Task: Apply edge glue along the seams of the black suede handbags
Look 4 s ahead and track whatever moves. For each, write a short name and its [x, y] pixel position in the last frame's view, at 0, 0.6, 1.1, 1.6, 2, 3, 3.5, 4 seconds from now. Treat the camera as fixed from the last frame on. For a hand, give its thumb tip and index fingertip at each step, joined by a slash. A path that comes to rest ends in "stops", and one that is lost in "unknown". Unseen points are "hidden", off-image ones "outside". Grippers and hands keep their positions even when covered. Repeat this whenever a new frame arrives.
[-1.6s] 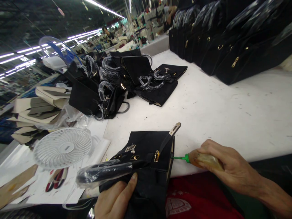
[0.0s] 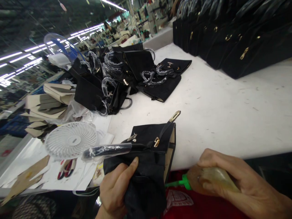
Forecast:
glue squeeze bottle with green nozzle: [208, 181] [208, 181] [209, 185] [208, 181] [212, 203] [210, 181] [210, 193] [210, 206]
left hand: [131, 173]/[137, 159] [131, 172]/[136, 159] [131, 170]/[135, 159] [130, 168]/[135, 157] [130, 167]/[135, 156] [131, 164]/[137, 154] stops
right hand: [202, 173]/[200, 172] [202, 177]/[200, 180] [203, 182]/[201, 185] [203, 192]/[199, 192] [207, 206]/[200, 194] [206, 202]/[199, 186] unknown

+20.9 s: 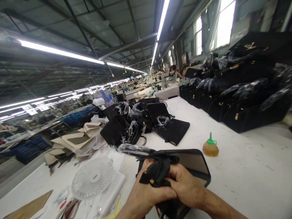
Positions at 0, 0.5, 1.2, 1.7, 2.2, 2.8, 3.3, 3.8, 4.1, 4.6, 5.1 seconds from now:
black suede handbag: [173, 178] [166, 175] [165, 196] [175, 196] [176, 187] [177, 189] [176, 205] [179, 210] stops
glue squeeze bottle with green nozzle: [211, 148] [211, 148] [211, 148] [211, 148] [209, 144] [225, 157] [225, 171] [208, 162] [205, 160] [205, 161] [204, 158]
left hand: [173, 192]/[165, 167] [153, 166]/[155, 161] [167, 159]/[166, 157] [179, 165]/[177, 164] [181, 164]/[177, 163] stops
right hand: [159, 183]/[152, 189] [176, 166]/[167, 164] [185, 186]/[180, 182] [220, 158]/[228, 149] [208, 149]/[210, 144] [230, 155]/[224, 154] [233, 172]/[229, 163] [215, 163]/[213, 157] [211, 162]/[211, 159] [212, 165]/[211, 164] [210, 163]/[209, 163]

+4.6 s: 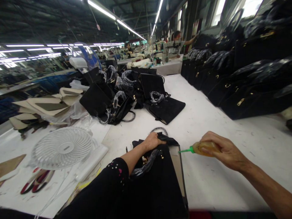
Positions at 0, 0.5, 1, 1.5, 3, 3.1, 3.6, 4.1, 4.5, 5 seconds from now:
glue squeeze bottle with green nozzle: [205, 148] [205, 146] [203, 144] [206, 145] [210, 162] [211, 167] [213, 167] [215, 170] [220, 183] [220, 184]
right hand: [201, 148]/[199, 147] [200, 146]/[198, 146] [200, 144]/[198, 144] [200, 146]/[197, 145] [207, 164]/[205, 163] [207, 168]/[206, 167] [210, 170]/[207, 167] [215, 179]/[209, 172] [216, 188]/[211, 183] [220, 195]/[215, 192]

